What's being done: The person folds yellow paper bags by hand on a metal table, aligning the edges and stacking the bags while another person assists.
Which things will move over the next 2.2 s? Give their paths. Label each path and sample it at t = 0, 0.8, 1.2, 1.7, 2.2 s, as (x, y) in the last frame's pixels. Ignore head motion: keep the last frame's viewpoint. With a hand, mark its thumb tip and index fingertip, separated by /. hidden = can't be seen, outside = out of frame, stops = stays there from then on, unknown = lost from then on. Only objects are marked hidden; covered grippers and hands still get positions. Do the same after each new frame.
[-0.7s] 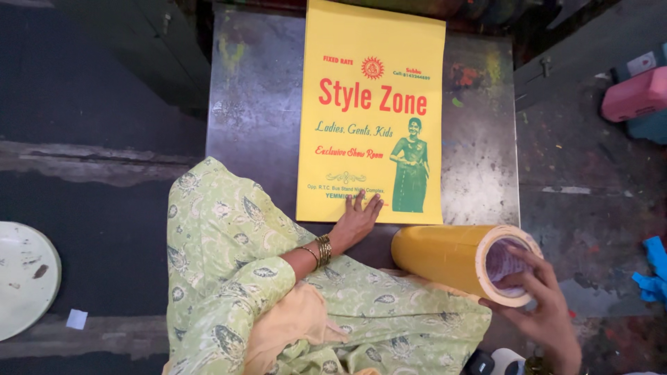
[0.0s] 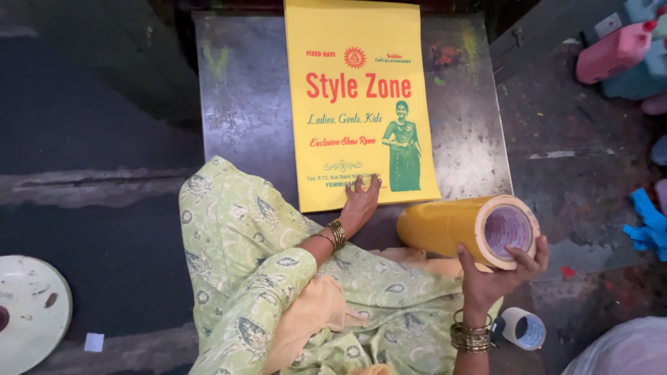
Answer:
left hand: (370, 196)/(377, 178) (369, 188)/(377, 170) (362, 196)/(370, 177) (367, 195)/(375, 176) (363, 169)/(366, 149)
right hand: (460, 244)/(513, 249) (467, 231)/(518, 230) (465, 236)/(517, 237) (473, 238)/(531, 241) (354, 214)/(370, 191)

